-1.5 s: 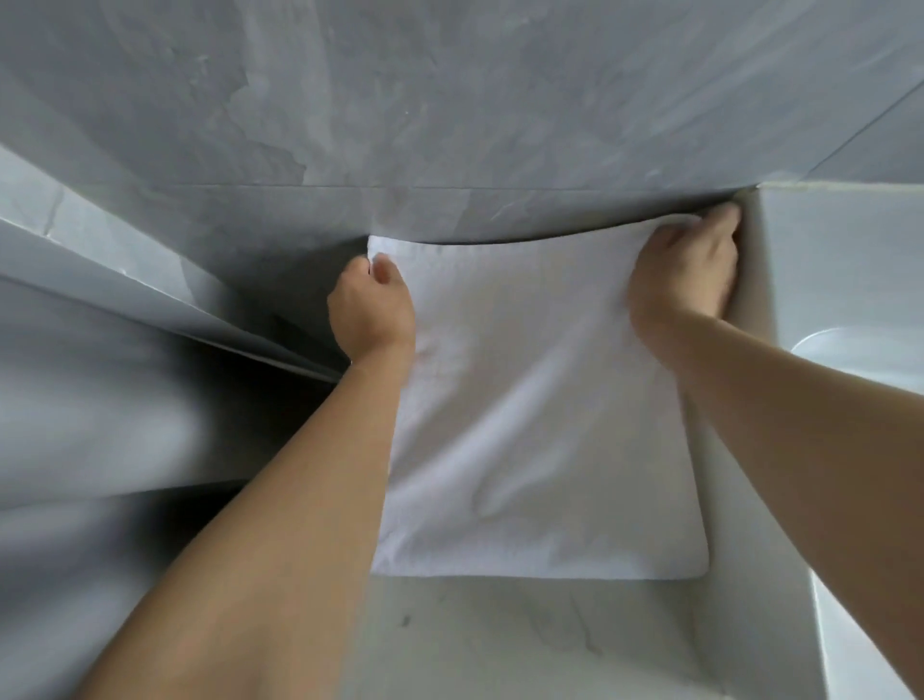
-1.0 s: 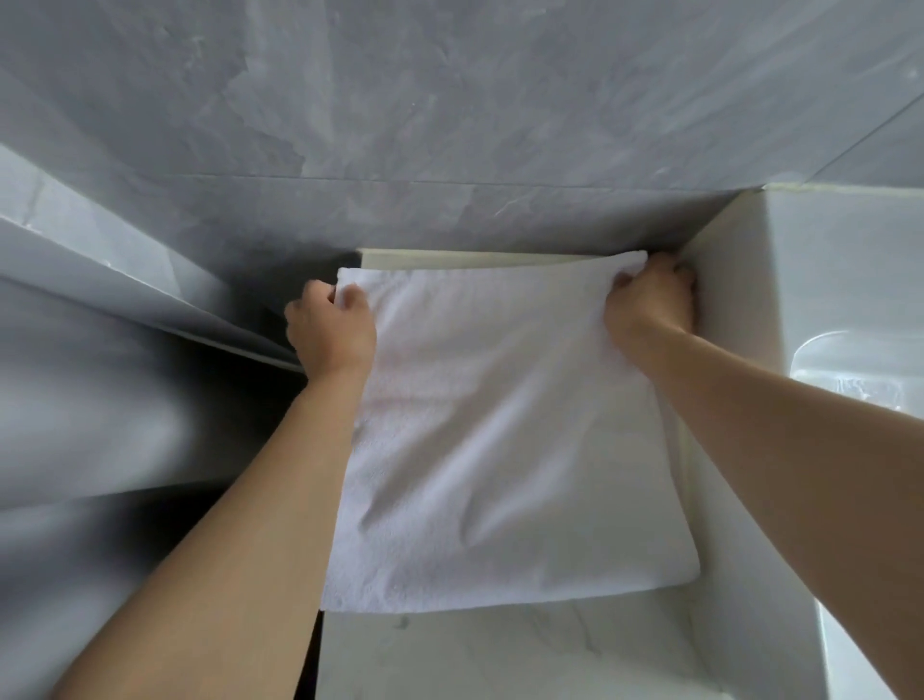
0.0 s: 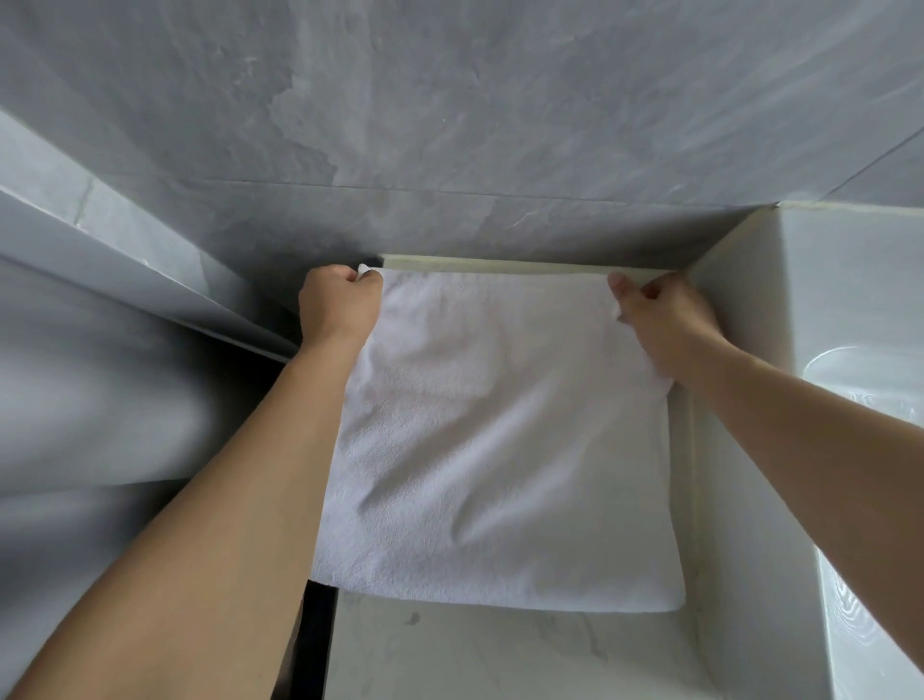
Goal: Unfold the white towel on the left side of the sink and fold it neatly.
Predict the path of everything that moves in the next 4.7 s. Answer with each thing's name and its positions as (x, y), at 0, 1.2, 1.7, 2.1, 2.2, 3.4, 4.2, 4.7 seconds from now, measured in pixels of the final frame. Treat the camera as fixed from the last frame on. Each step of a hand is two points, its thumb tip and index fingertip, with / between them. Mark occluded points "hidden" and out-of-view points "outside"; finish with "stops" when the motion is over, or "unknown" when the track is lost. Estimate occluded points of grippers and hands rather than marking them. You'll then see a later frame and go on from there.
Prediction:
plain white towel: (502, 437) (493, 422) (489, 425) (498, 425) (500, 428) (540, 437) (534, 432) (532, 433)
left hand: (364, 274)/(349, 298) (608, 539)/(591, 483) (648, 590)/(624, 557) (664, 610)/(665, 598) (659, 580)/(649, 578) (381, 282)/(369, 295) (478, 432)/(456, 362) (477, 419)/(452, 347)
right hand: (610, 269)/(626, 310) (631, 286)/(639, 305) (630, 288)/(651, 293) unknown

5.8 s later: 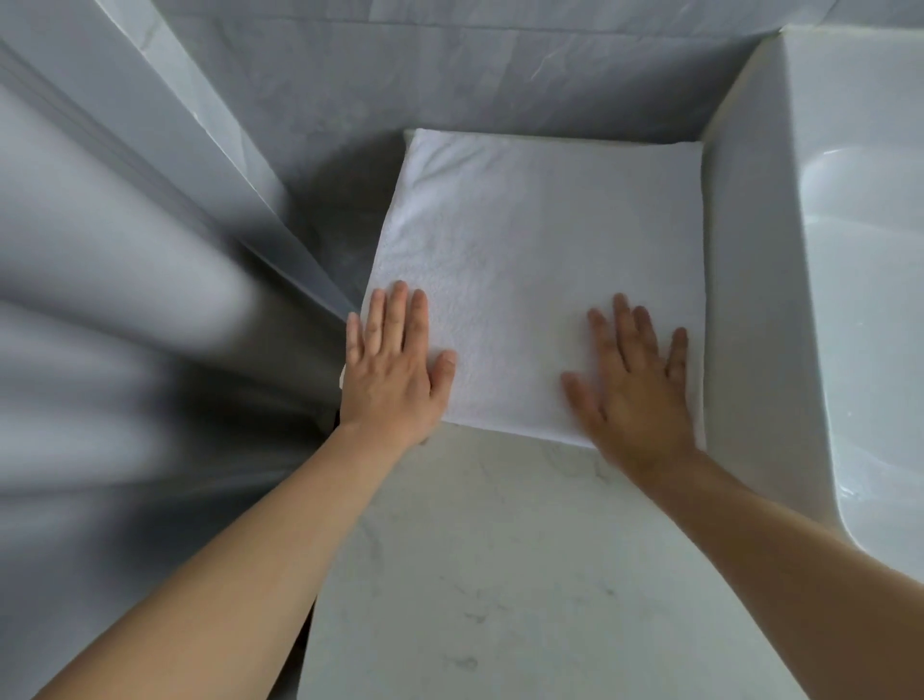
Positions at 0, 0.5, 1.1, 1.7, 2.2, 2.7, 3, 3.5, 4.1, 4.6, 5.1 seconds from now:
plain white towel: (541, 286) (539, 284) (533, 240) (546, 228) (549, 233) (543, 231) (546, 213) (546, 209) (550, 197) stops
left hand: (446, 348)/(412, 290) (398, 403)/(426, 333) (370, 217)/(353, 232) (407, 150)/(400, 155) (414, 156)/(403, 148) (530, 234)/(516, 185) (506, 199)/(485, 148) (484, 189)/(460, 135) (552, 280)/(527, 218) outside outside
right hand: (563, 378)/(589, 320) (634, 434)/(600, 342) (727, 250)/(711, 224) (696, 170)/(701, 144) (682, 161)/(688, 150) (577, 230)/(611, 191) (585, 210)/(618, 166) (608, 196)/(646, 164) (677, 339)/(699, 259) outside outside

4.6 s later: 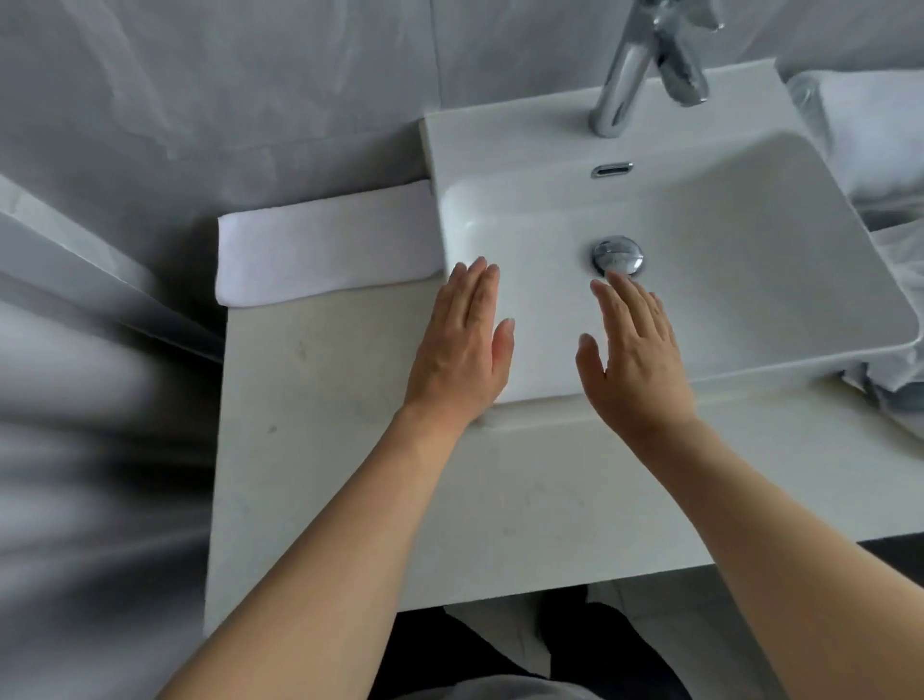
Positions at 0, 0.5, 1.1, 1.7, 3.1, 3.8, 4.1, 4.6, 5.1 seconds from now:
white towel with gold hotel logo: hidden outside outside outside (902, 370) (325, 467) (262, 424) (233, 347) (270, 290)
left hand: (505, 320)/(487, 276) (745, 305)/(714, 260) outside outside (640, 290)/(736, 335) (265, 505)/(238, 475) (265, 359)/(274, 360) (159, 255)/(160, 278) (216, 226)/(215, 244)
right hand: (592, 333)/(604, 282) (873, 309)/(887, 256) outside outside (788, 294)/(795, 235) (383, 355)/(359, 330) (343, 329)/(325, 322) (378, 203)/(369, 194) (392, 182)/(384, 167)

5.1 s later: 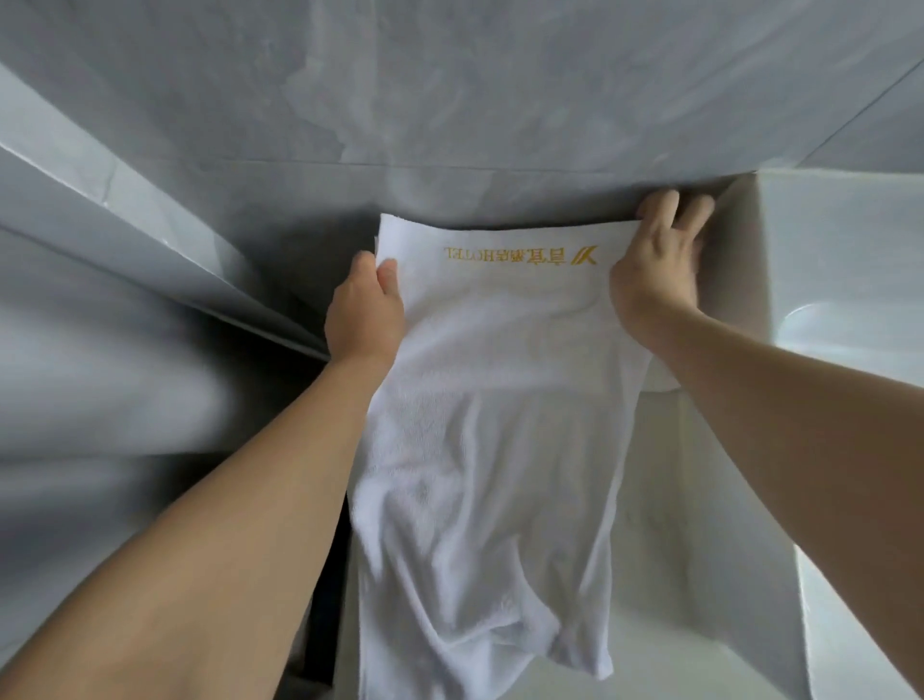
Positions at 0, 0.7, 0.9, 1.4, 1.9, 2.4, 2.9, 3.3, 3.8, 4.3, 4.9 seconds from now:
white towel with gold hotel logo: (498, 433) (496, 454) (504, 451) (505, 461) (516, 483) (539, 529) (524, 552) (529, 558) (522, 534) (525, 526) (523, 549)
left hand: (384, 259)/(376, 284) (356, 399)/(353, 410) (343, 418)/(357, 441) (394, 539)/(394, 541) (426, 661)/(431, 631) (405, 677)/(403, 635) outside outside (496, 603)/(481, 535) (468, 535)/(440, 470) (462, 696)/(428, 619)
right hand: (662, 252)/(647, 219) (619, 452)/(624, 445) (658, 456)/(644, 451) (609, 566)/(609, 575) (588, 610)/(616, 610) (684, 660)/(656, 612) (630, 684)/(641, 627) outside (575, 606)/(592, 536) (591, 602)/(609, 531) outside/(601, 636)

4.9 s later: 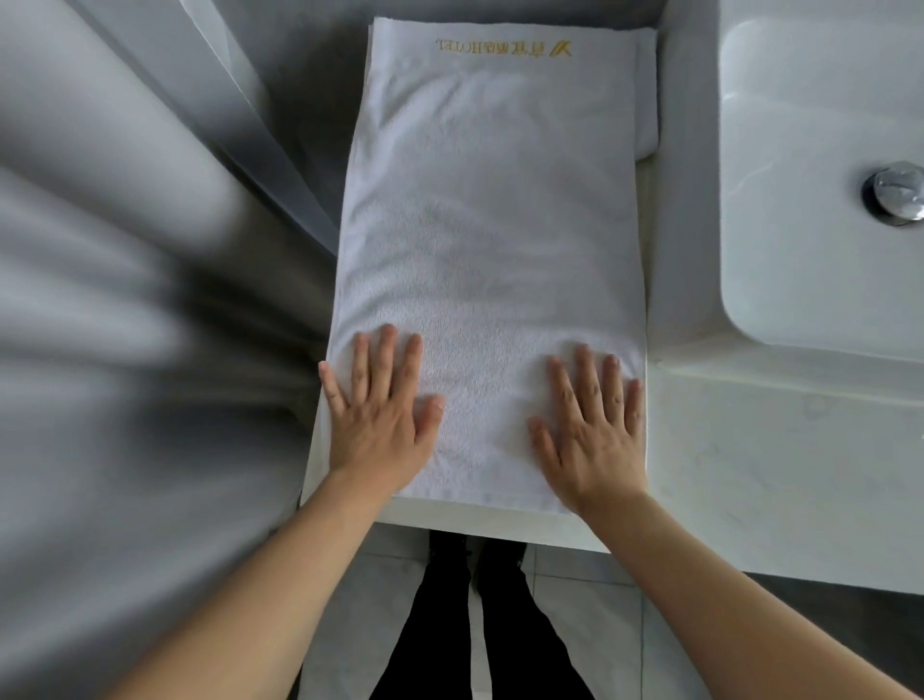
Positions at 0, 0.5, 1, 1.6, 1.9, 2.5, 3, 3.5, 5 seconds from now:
white towel with gold hotel logo: (494, 267) (490, 278) (505, 249) (508, 231) (518, 228) (512, 218) (499, 253) (502, 246) (519, 145)
left hand: (434, 395)/(408, 337) (442, 242)/(414, 189) (488, 97)/(474, 55) (488, 100)/(472, 52) (496, 105)/(488, 60) (463, 107)/(434, 65) (458, 369)/(446, 312) (393, 441)/(429, 384) outside/(409, 18)
right hand: (539, 419)/(560, 361) (516, 209)/(537, 157) (567, 109)/(597, 67) (614, 79)/(626, 20) (627, 83)/(637, 32) (555, 100)/(575, 61) (507, 388)/(522, 357) (585, 485)/(549, 431) outside

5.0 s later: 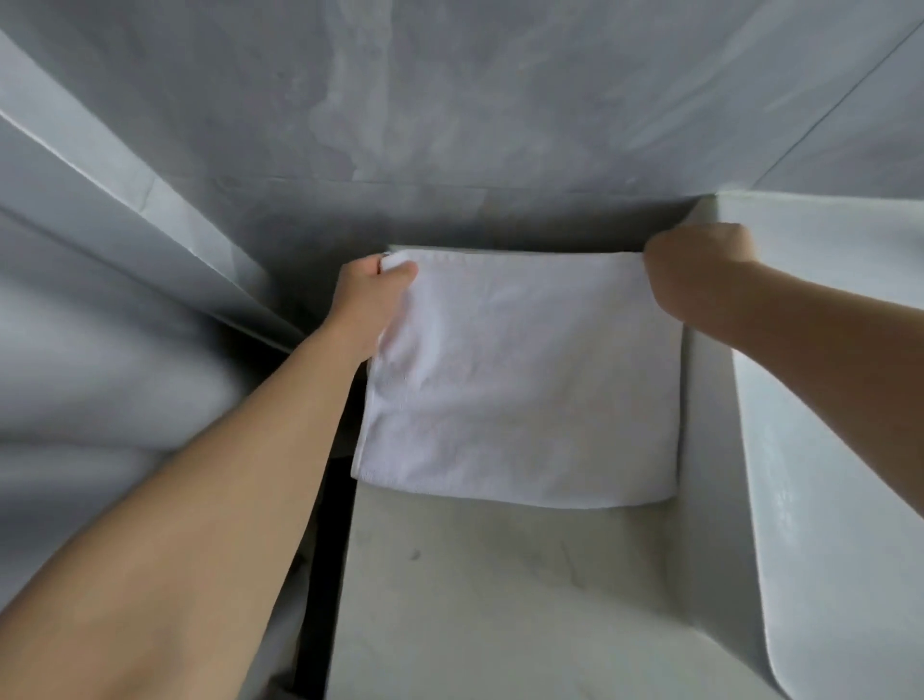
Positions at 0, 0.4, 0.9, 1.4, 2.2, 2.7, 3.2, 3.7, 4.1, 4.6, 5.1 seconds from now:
left hand: (417, 264)/(412, 273) (414, 258)/(401, 289) (422, 278)/(395, 270) (412, 240)/(403, 267) (407, 235)/(401, 260) (488, 279)/(489, 251) (521, 256)/(515, 244) (479, 318)/(470, 273) (459, 306)/(438, 259) (488, 419)/(477, 362) (447, 413)/(427, 357)
right hand: (682, 269)/(677, 254) (655, 267)/(653, 260) (626, 264)/(648, 256) (626, 262)/(645, 243) (624, 243)/(655, 249) (636, 274)/(656, 279) (642, 307)/(650, 298) (567, 314)/(586, 267) (588, 313)/(610, 272) (546, 414)/(564, 366) (578, 424)/(609, 376)

